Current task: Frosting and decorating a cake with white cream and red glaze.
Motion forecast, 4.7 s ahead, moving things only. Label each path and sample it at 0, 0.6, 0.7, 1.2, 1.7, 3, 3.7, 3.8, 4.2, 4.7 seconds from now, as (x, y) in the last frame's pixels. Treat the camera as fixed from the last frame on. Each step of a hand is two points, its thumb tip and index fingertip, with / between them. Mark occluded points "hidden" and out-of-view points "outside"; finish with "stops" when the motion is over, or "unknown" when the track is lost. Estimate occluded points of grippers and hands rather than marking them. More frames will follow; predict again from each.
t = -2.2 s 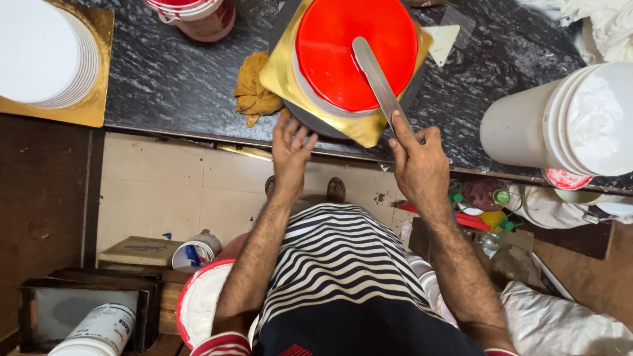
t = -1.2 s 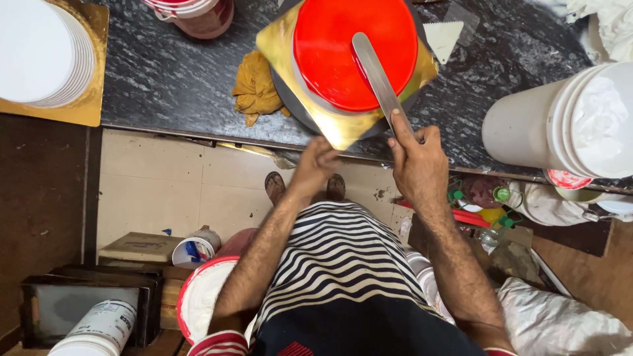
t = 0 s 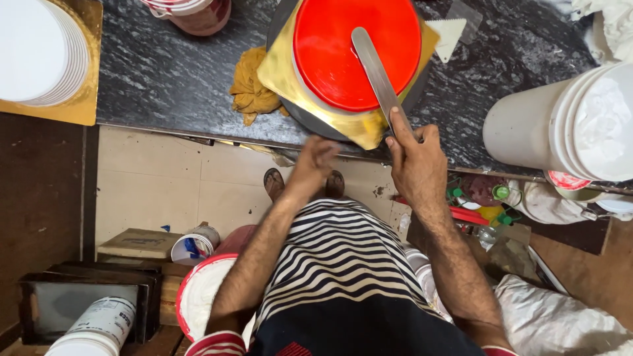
red glazed cake on gold board: (357, 51) (357, 53) (358, 53) (358, 44) (356, 41) (357, 38) (348, 49) (345, 48) (349, 43) (346, 41)
blue-handled metal spatula: (388, 99) (385, 103) (385, 104) (341, 121) (288, 94) (476, 95) stops
left hand: (329, 171)/(321, 132) (331, 165)/(322, 129) (324, 153)/(305, 120) (336, 166)/(330, 133) (304, 162)/(297, 129) (310, 150)/(304, 118) (314, 155)/(298, 123) (315, 157)/(299, 126) (315, 154)/(301, 126) (313, 148)/(303, 126)
right hand: (389, 141)/(394, 111) (386, 144)/(391, 114) (385, 145)/(390, 115) (355, 161)/(355, 130) (282, 93)/(269, 72) (472, 125)/(475, 85) (447, 61)/(465, 58) (439, 53)/(475, 42) (437, 53)/(455, 51) (433, 53)/(459, 46)

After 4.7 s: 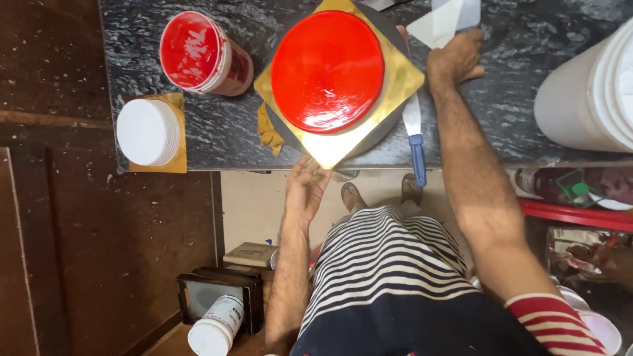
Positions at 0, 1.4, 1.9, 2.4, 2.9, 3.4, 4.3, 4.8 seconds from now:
red glazed cake on gold board: (328, 73) (314, 93) (313, 88) stops
dark grey cake turntable: (336, 84) (331, 112) (331, 110) (332, 108) (334, 108) (329, 107) stops
white triangular serrated scraper: (437, 25) (400, 91) (394, 92) (388, 95) (389, 97) (392, 97) (386, 98) (387, 99)
left hand: (314, 173)/(310, 154) (300, 171)/(292, 142) (325, 192)/(323, 159) (339, 199)/(339, 162) (337, 193)/(332, 159) (321, 185)/(310, 156) (329, 195)/(328, 161) (337, 196)/(337, 162)
right hand: (439, 50)/(469, 33) (411, 118)/(416, 102) (404, 123)/(409, 105) (398, 127)/(402, 109) (397, 130)/(402, 112) stops

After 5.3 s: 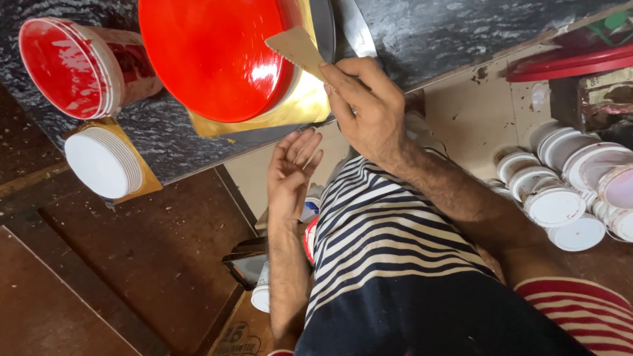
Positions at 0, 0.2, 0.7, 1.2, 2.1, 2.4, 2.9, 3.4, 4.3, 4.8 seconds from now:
red glazed cake on gold board: (215, 49) (216, 49) (216, 51) (217, 52) (218, 49) (214, 51) (220, 35) stops
dark grey cake turntable: (250, 63) (252, 63) (252, 65) (252, 67) (253, 63) (253, 63) (245, 38) stops
white triangular serrated scraper: (297, 50) (296, 49) (294, 53) (298, 54) (296, 52) (301, 72) (341, 125) (36, 147) (262, 191) (364, 154)
left hand: (303, 174)/(290, 134) (284, 168)/(267, 134) (291, 172)/(273, 130) (300, 173)/(285, 132) (329, 176)/(323, 128) (335, 175)/(332, 127) (294, 206)/(283, 176) (227, 211)/(202, 199) (149, 106)/(99, 79) (174, 112)/(152, 97)
right hand: (331, 87)/(325, 64) (329, 86)/(322, 64) (326, 89)/(320, 68) (330, 91)/(323, 69) (324, 93)/(319, 71) (333, 104)/(328, 84) (375, 155)/(359, 142) (90, 156)/(60, 151) (278, 210)/(271, 198) (382, 179)/(377, 166)

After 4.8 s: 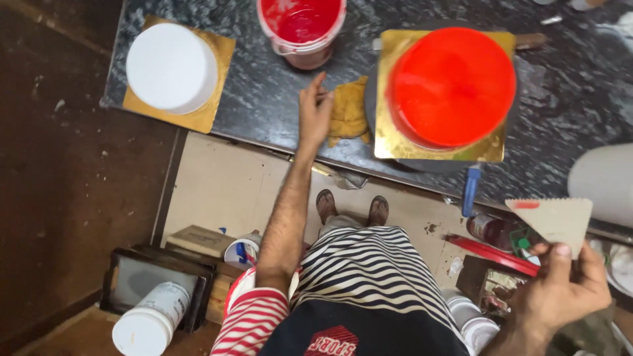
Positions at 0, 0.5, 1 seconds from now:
white triangular serrated scraper: (556, 221) (593, 224) (556, 193)
left hand: (332, 99)/(326, 77) (351, 109)/(344, 109) (349, 110)/(345, 108)
right hand: (560, 242)/(565, 232) (591, 248)/(599, 239) (559, 218)/(559, 211)

